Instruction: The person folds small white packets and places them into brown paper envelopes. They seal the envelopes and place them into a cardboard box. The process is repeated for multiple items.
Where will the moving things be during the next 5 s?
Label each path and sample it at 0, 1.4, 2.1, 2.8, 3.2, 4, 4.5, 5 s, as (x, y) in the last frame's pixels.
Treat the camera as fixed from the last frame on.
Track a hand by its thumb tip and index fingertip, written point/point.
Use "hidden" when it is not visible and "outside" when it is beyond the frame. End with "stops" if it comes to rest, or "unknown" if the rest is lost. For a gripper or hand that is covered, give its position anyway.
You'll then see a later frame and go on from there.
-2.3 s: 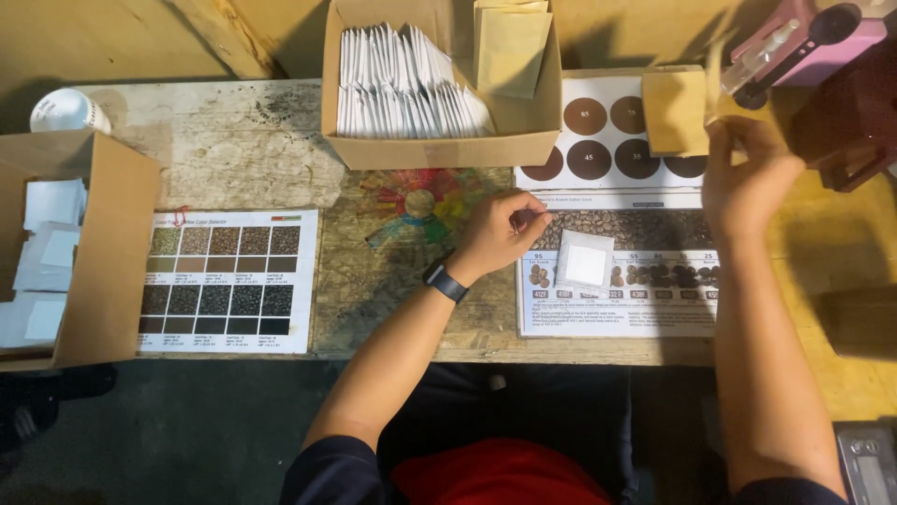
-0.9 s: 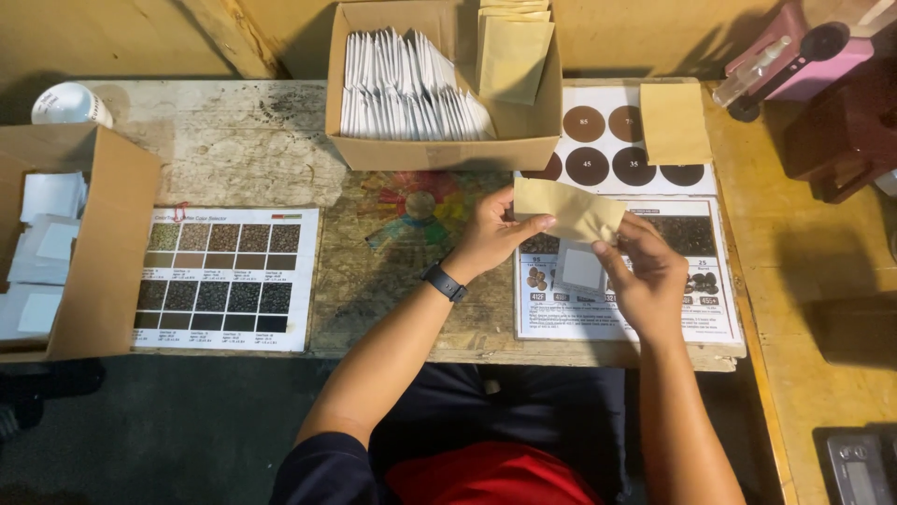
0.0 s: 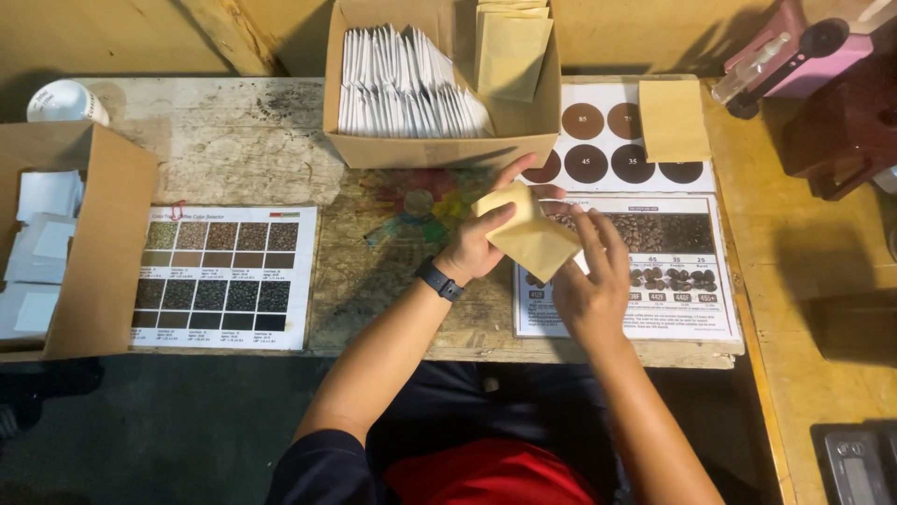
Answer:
brown paper envelope: (527, 230) (504, 214) (500, 216) (502, 222) (490, 213) (478, 205) stops
small white packet: (580, 264) (580, 264) (580, 264) (580, 264) (580, 264) (576, 267) (558, 279) (540, 261)
left hand: (508, 211)/(534, 154) (481, 193)/(538, 162) (475, 192)/(541, 170) (472, 181)/(537, 179) (466, 180)/(516, 169) (452, 176)/(498, 156) stops
right hand: (567, 254)/(555, 251) (512, 276)/(515, 269) (497, 285)/(506, 274) (510, 288)/(514, 281) (515, 286)/(507, 271) (574, 286)/(586, 241) (571, 265)/(571, 254) (557, 251)/(549, 244)

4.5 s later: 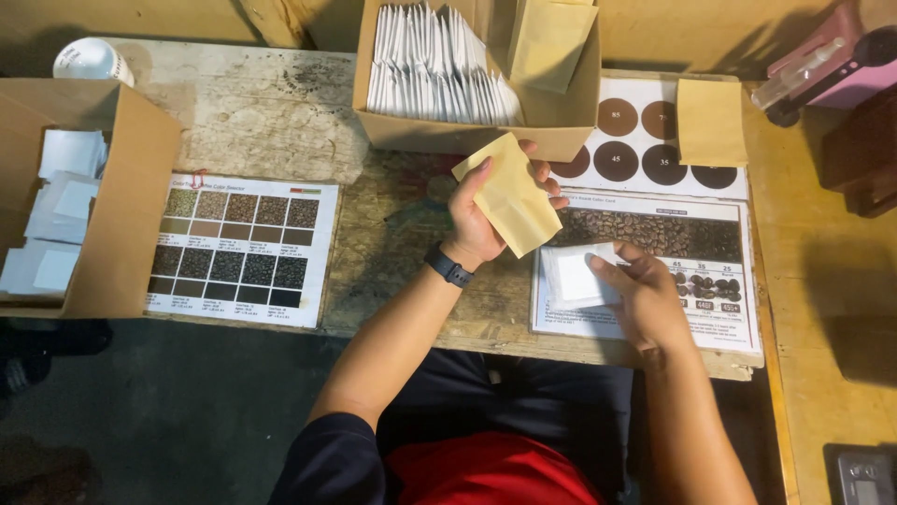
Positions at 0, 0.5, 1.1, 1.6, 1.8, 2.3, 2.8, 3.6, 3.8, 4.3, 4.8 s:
small white packet: (580, 275) (565, 255) (570, 254) (569, 254) (566, 253) (564, 248) (567, 246) (580, 244) stops
left hand: (489, 162)/(535, 147) (490, 164)/(532, 142) (498, 164)/(535, 144) (500, 164)/(534, 147) (501, 164)/(534, 146) (493, 158)/(531, 143) (495, 159)/(532, 143) (514, 182)/(534, 136) stops
right hand: (595, 261)/(596, 251) (584, 246)/(575, 238) (566, 260)/(580, 235) (531, 270)/(605, 217) (543, 260)/(563, 238) (540, 254)/(559, 234) (538, 251)/(552, 244) (550, 247)/(615, 228) (546, 248)/(585, 224) (544, 245)/(560, 228) (544, 247)/(556, 230)

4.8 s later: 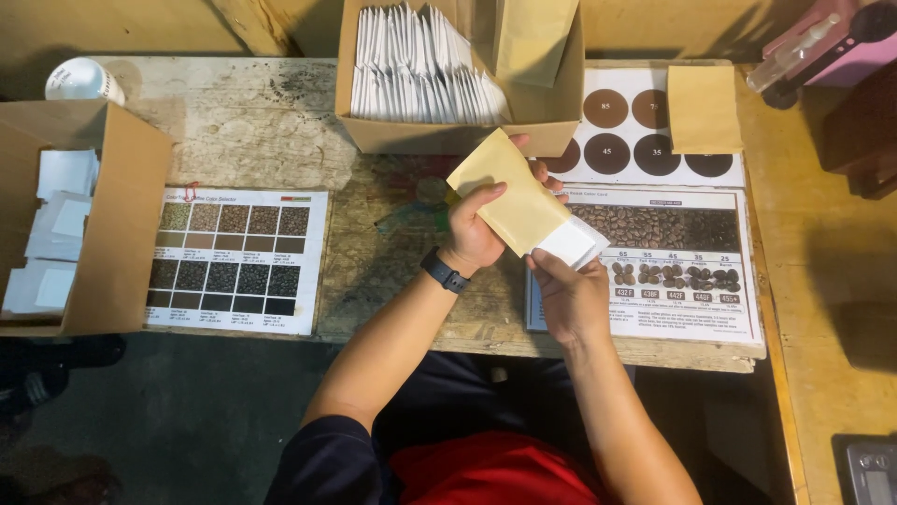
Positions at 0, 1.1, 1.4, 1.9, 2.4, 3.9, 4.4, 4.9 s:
brown paper envelope: (509, 191) (510, 195) (501, 191) (504, 193) (510, 200) (545, 193) (509, 206) (500, 200)
small white packet: (570, 243) (559, 254) (552, 255) (549, 255) (546, 258) (605, 253) (525, 261) (520, 266)
left hand: (501, 186)/(522, 135) (511, 192)/(533, 138) (498, 186)/(521, 130) (504, 189)/(529, 134) (508, 194)/(538, 141) (534, 180)/(543, 142) (498, 176)/(524, 143) (482, 169)/(513, 143)
right hand: (533, 247)/(546, 229) (543, 241)/(537, 231) (556, 245)/(529, 237) (553, 241)/(535, 231) (541, 249)/(539, 233) (590, 242)/(600, 238) (534, 246)/(526, 256) (517, 266)/(513, 276)

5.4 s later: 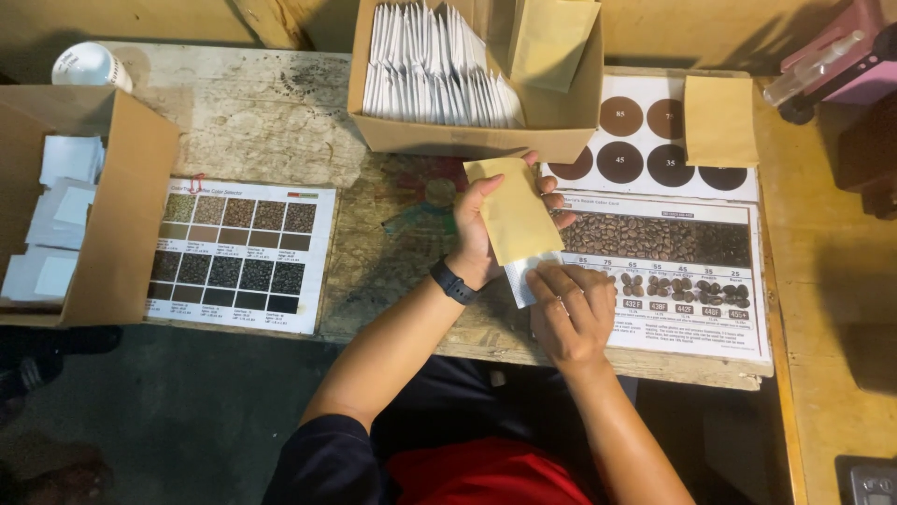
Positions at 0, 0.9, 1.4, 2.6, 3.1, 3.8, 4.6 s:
brown paper envelope: (514, 210) (514, 207) (519, 207) (539, 228) (541, 231) (604, 228) (604, 247)
left hand: (499, 178)/(535, 155) (507, 182)/(545, 156) (509, 182)/(554, 156) (518, 189)/(550, 152) (532, 186)/(560, 170) (570, 219)/(577, 194) (581, 263)/(584, 241)
right hand: (536, 271)/(528, 277) (536, 253)/(527, 251) (540, 249)/(535, 247) (555, 253)/(544, 253) (568, 260)/(554, 258) (612, 249)/(607, 238) (640, 258)/(640, 251)

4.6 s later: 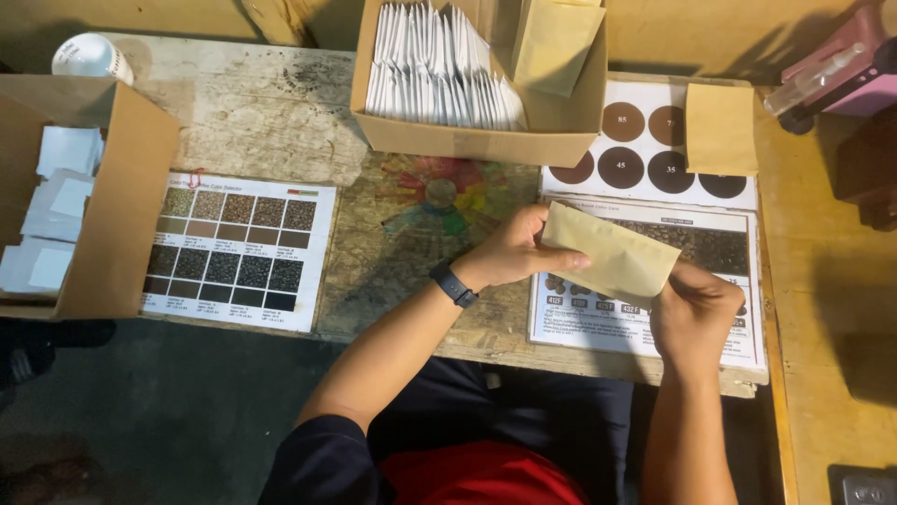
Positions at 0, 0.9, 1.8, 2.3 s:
brown paper envelope: (608, 250) (607, 242) (600, 228) (613, 142)
left hand: (586, 266)/(589, 244) (589, 246)/(586, 229) (576, 248)/(560, 251) (577, 233)/(585, 208)
right hand: (645, 262)/(643, 255) (617, 255)/(640, 231) (607, 238)/(615, 255) (671, 130)/(671, 128)

